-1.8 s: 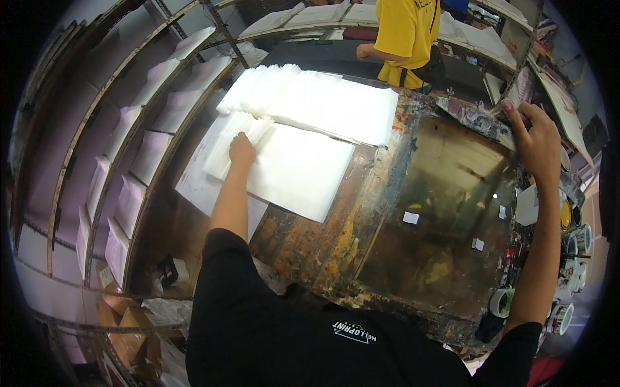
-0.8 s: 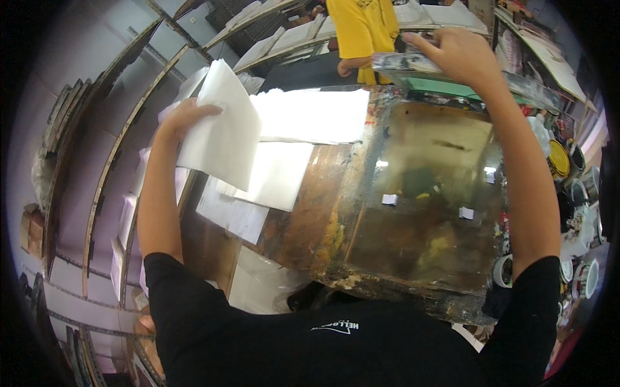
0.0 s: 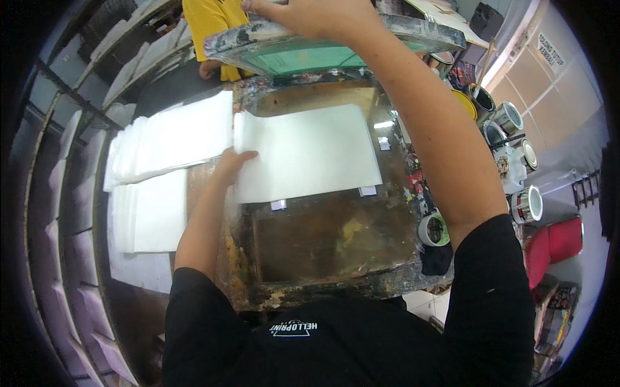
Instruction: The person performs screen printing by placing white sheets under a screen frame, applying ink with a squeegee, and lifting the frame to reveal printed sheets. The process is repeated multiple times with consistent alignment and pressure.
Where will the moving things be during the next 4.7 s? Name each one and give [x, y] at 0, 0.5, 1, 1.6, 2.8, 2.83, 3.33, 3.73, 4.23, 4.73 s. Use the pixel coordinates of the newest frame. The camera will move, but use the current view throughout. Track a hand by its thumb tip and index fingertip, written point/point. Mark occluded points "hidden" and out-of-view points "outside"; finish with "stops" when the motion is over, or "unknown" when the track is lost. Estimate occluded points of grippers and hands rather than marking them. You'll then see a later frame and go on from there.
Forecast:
screen printing frame with green mesh: [325, 50] [316, 54] [321, 54] [316, 61] [315, 53] [315, 54] [322, 51] [307, 67] [334, 139] [331, 142]
small wooden squeegee: hidden hidden hidden hidden hidden hidden hidden hidden [325, 176] [311, 127]
bundle of white plastic sheets: [306, 154] [311, 150] [316, 151] [310, 151] [319, 156] [319, 157] [318, 154] [311, 153] stops
left hand: [253, 151]/[249, 151] [261, 150]/[257, 144] [265, 151]/[260, 146] [265, 153]/[251, 148] [343, 122]/[329, 109] [346, 123]/[331, 109] [346, 119]/[334, 105] [283, 124]/[265, 115] [306, 213]/[270, 183] [309, 229]/[273, 192]
right hand: [249, 5]/[305, 14] [252, 4]/[315, 14] [251, 4]/[311, 14] [248, 2]/[313, 15] [252, 5]/[309, 13] [253, 4]/[309, 14] outside/[302, 4] [240, 36]/[286, 28] [341, 187]/[331, 176] [321, 132]/[316, 123]

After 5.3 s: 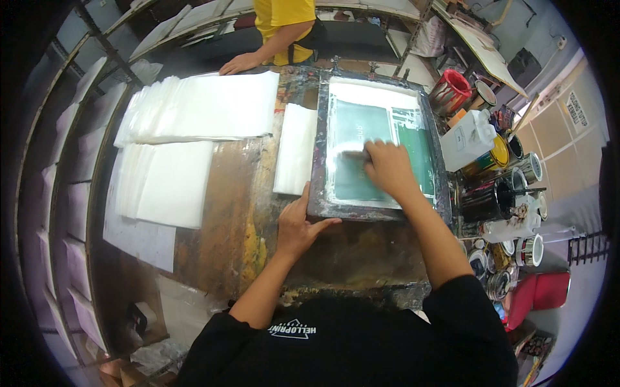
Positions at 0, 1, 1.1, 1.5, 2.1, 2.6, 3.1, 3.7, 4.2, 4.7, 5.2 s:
screen printing frame with green mesh: [376, 145] [399, 73] [399, 73] [405, 83] [410, 75] [416, 78] [406, 80] [407, 81] [387, 141] [375, 152] [372, 150]
small wooden squeegee: [362, 155] [375, 91] [376, 81] [383, 33] hidden hidden [383, 34] [376, 112] [369, 158] [357, 159] [355, 100]
translucent white plastic sheet: hidden [358, 156] [360, 157] [279, 150] [271, 148] [271, 148] [271, 148] hidden hidden hidden hidden
left hand: [337, 222]/[306, 182] [333, 195]/[312, 171] [326, 168]/[316, 151] [215, 148]/[208, 132] [383, 195]/[382, 172] [389, 193]/[387, 169] [388, 189]/[384, 166] [396, 195]/[388, 168] [354, 200]/[318, 149] [336, 228]/[307, 186] [337, 228]/[305, 183]
right hand: [366, 166]/[370, 152] [376, 25]/[417, 61] [379, 21]/[416, 53] [372, 31]/[412, 59] [375, 2]/[417, 39] [380, 15]/[414, 37] [378, 30]/[410, 51] [384, 22]/[420, 49] [376, 168]/[384, 147] [363, 171]/[363, 157] [362, 104]/[362, 94]

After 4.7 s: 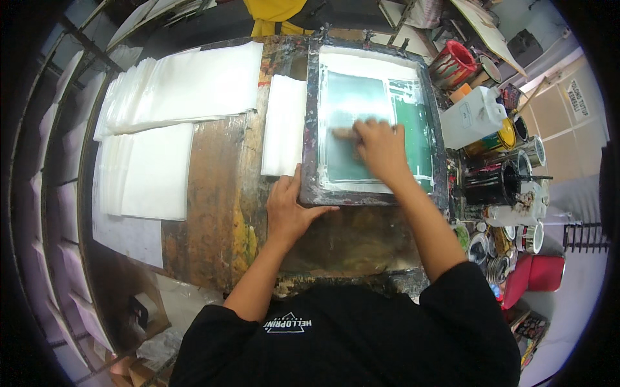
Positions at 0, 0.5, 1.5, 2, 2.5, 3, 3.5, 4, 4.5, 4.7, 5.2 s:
screen printing frame with green mesh: [373, 126] [370, 124] [420, 38] [424, 39] [424, 44] [414, 42] [388, 120] [370, 121] [370, 121] [373, 118] [391, 62]
small wooden squeegee: [353, 134] [349, 70] hidden hidden hidden hidden [362, 141] [351, 105] [355, 86] [354, 153] [377, 23]
translucent white plastic sheet: hidden hidden [369, 136] [386, 137] [300, 114] [300, 114] [300, 114] hidden hidden hidden hidden
left hand: [331, 209]/[299, 164] [333, 210]/[296, 162] [341, 197]/[298, 155] [333, 124]/[299, 102] [375, 169]/[376, 145] [381, 173]/[383, 149] [346, 185]/[308, 135] [333, 211]/[299, 164] [338, 210]/[299, 159] [336, 203]/[299, 157] [350, 197]/[307, 149]
right hand: [360, 146]/[360, 131] [358, 74]/[357, 63] outside/[421, 13] outside/[415, 3] outside/[425, 7] outside [373, 152]/[374, 127] [362, 115]/[358, 102] [362, 97]/[362, 84] [363, 166]/[369, 150] [380, 21]/[421, 40]

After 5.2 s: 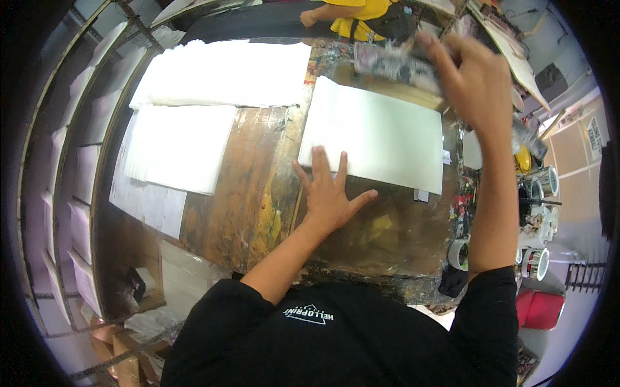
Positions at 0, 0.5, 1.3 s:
screen printing frame with green mesh: [426, 77] [448, 70] [442, 65]
translucent white plastic sheet: [376, 135] [387, 127] [344, 111]
left hand: [373, 198]/[340, 149] [381, 143]/[344, 111] [404, 176]/[403, 154]
right hand: [422, 42]/[452, 62] outside/[450, 44] outside/[450, 17]

